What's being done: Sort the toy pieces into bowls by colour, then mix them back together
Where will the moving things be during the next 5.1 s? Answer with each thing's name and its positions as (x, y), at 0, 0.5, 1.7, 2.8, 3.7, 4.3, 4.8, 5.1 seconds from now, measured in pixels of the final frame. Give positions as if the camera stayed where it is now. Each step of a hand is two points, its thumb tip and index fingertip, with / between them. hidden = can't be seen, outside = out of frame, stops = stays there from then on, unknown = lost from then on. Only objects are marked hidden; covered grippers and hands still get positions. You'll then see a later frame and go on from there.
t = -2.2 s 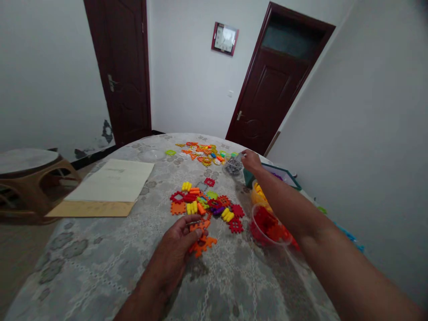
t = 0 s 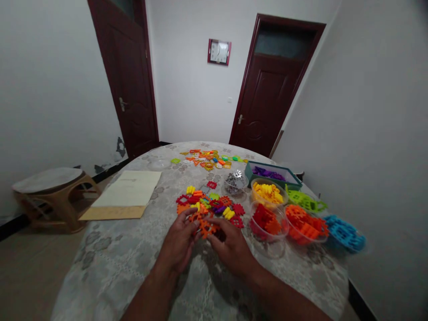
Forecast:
flat orange gear piece: (206, 226) (209, 222) (297, 213) hidden hidden hidden hidden hidden
flat orange gear piece: (199, 217) (200, 215) (201, 211) (207, 216) (284, 210) hidden hidden hidden
left hand: (202, 221)/(196, 210) (201, 219)/(195, 208) (198, 218)/(197, 214) (205, 222)/(202, 215) (216, 227)/(211, 225) (197, 214)/(194, 214) (187, 210)/(181, 202) (193, 202)/(186, 192)
right hand: (209, 237)/(205, 221) (213, 230)/(212, 216) (308, 221)/(304, 211) (323, 226)/(315, 217) (294, 213)/(289, 206) (316, 211)/(315, 208) (281, 221)/(275, 215) (213, 241)/(214, 216)

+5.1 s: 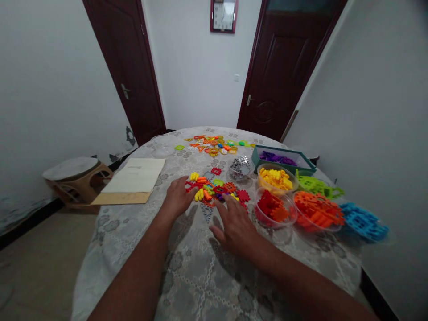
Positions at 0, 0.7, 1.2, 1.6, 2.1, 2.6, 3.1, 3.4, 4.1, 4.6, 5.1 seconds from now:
bunch of mixed toy pieces: (201, 189) (206, 192) (209, 194) (211, 201) (213, 203) (214, 204) (213, 205) (211, 204) (202, 205) (198, 200) (197, 198)
yellow ridged piece: hidden hidden hidden hidden hidden hidden (214, 208) (213, 207) (213, 204) (219, 196) (259, 170)
purple ridged piece: (223, 195) (220, 196) (220, 197) (220, 198) hidden hidden hidden hidden (208, 195) (204, 191) (204, 190)
left hand: (195, 188)/(188, 179) (203, 180)/(198, 176) (208, 184)/(202, 183) (217, 191)/(210, 189) (216, 194)/(212, 194) (221, 194)/(213, 194) (222, 197)/(217, 195) (218, 196)/(214, 193) (206, 199)/(206, 192) (200, 195)/(200, 188) (200, 195)/(199, 190)
right hand: (214, 226)/(215, 202) (203, 219)/(213, 196) (205, 219)/(213, 196) (207, 218)/(213, 198) (212, 215)/(214, 199) (215, 214)/(215, 200) (218, 212)/(213, 201) (218, 210)/(210, 201) (214, 210)/(210, 199) (217, 202)/(220, 191) (260, 178)/(258, 165)

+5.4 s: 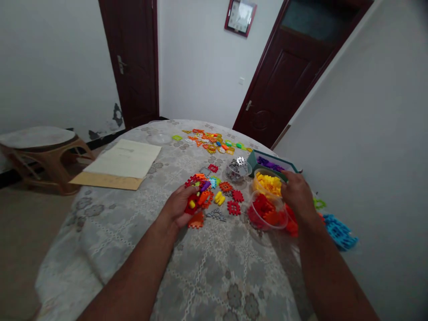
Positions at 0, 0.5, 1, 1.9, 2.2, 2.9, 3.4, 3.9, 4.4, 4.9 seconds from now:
bunch of mixed toy pieces: (198, 196) (198, 198) (199, 198) (201, 197) (202, 196) (207, 201) (202, 203) (203, 205) (203, 205) (206, 206)
small orange piece: (203, 198) (204, 199) (209, 197) (287, 185) (303, 202) hidden hidden hidden hidden hidden
red toothed frame piece: hidden hidden hidden hidden hidden hidden (206, 188) (213, 185) (262, 187) hidden
purple ridged piece: (205, 186) (206, 188) (207, 187) (211, 187) (211, 187) (218, 191) (218, 194) (215, 194) (216, 192) (221, 196)
lime green toothed piece: (197, 185) (198, 186) (199, 187) (203, 186) (203, 186) hidden hidden hidden (209, 192) (213, 194)
yellow ridged piece: (192, 204) (193, 206) (195, 206) (196, 205) (197, 206) (202, 209) (198, 213) stops
left hand: (201, 189)/(200, 184) (203, 190)/(202, 187) (204, 191)/(204, 186) (207, 192)/(206, 186) (207, 192)/(206, 185) (210, 194)/(209, 188) (215, 195)/(214, 189) (213, 193)/(213, 189) (212, 195)/(211, 188) (217, 199)/(216, 192)
right hand: (284, 182)/(279, 172) (207, 205)/(205, 194) (214, 199)/(214, 195) (290, 185)/(289, 186) (307, 201)/(306, 202) (295, 206)/(291, 205) (213, 198)/(209, 184) (220, 189)/(217, 184) (268, 192)/(265, 188) (241, 200)/(239, 193)

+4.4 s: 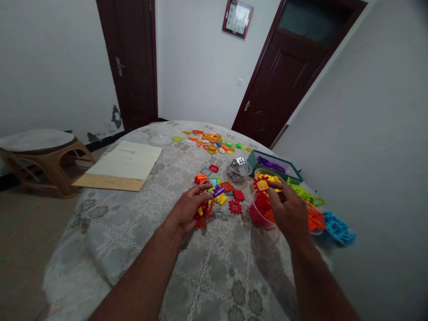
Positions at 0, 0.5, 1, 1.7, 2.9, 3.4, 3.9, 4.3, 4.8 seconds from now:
purple ridged piece: (218, 192) (223, 195) (248, 191) (279, 182) hidden hidden hidden hidden hidden
lime green toothed piece: (211, 192) (215, 194) (211, 193) (210, 194) (229, 182) (298, 182) hidden hidden hidden
orange toothed frame piece: hidden hidden hidden hidden (212, 204) (212, 201) (214, 202) (213, 201) (235, 194)
right hand: (268, 190)/(266, 187) (243, 199)/(240, 192) (251, 196)/(250, 188) (281, 184)/(279, 177) (237, 186)/(234, 181) (310, 179)/(308, 178) (290, 176)/(286, 175) (219, 209)/(214, 196) (241, 196)/(234, 191)

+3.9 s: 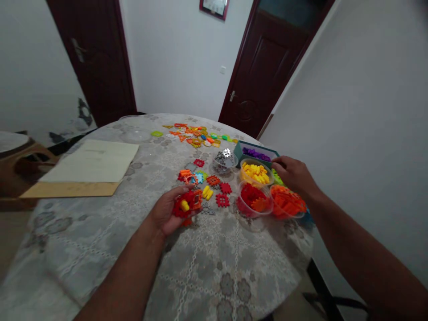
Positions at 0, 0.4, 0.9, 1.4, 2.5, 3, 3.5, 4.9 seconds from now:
orange toothed frame piece: (197, 200) (195, 199) (218, 189) (261, 156) hidden (265, 147) (273, 198) hidden
red gear piece: hidden hidden hidden hidden hidden (178, 206) (180, 205) (198, 199)
right hand: (273, 166)/(269, 165) (202, 207)/(197, 194) (224, 191)/(217, 187) (264, 155)/(260, 150) unknown

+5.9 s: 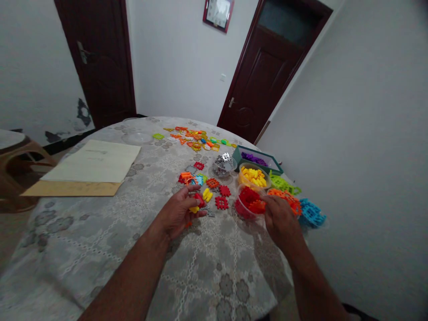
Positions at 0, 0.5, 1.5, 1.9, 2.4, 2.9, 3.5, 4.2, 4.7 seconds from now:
bunch of mixed toy pieces: (196, 204) (206, 217) hidden hidden hidden hidden hidden hidden hidden
small red gear piece: (199, 201) (213, 219) (254, 200) hidden hidden hidden hidden hidden hidden
yellow ridged piece: (194, 209) (202, 216) (202, 210) (208, 214) (249, 174) hidden hidden hidden hidden
small bunch of red, orange and yellow pieces: (216, 193) (216, 193) (216, 193) (216, 193) (216, 193) (216, 193) (204, 190) (194, 197) (190, 200)
orange square gear piece: (187, 219) (187, 219) (187, 219) (187, 219) (187, 219) (185, 219) (187, 210) (181, 208) (178, 206)
left hand: (204, 202)/(201, 187) (215, 218)/(217, 194) (206, 194)/(212, 197) (213, 207)/(218, 195) (202, 194)/(198, 187) (180, 230)/(189, 206) (184, 217)/(185, 199) (182, 214)/(179, 192) (181, 211)/(181, 197)
right hand: (267, 208)/(258, 198) (209, 229)/(203, 209) (255, 202)/(256, 191) (211, 227)/(209, 207) (256, 178)/(252, 171) (211, 203)/(213, 186) (199, 189)/(205, 185) (191, 198)/(192, 195) (189, 197)/(192, 198)

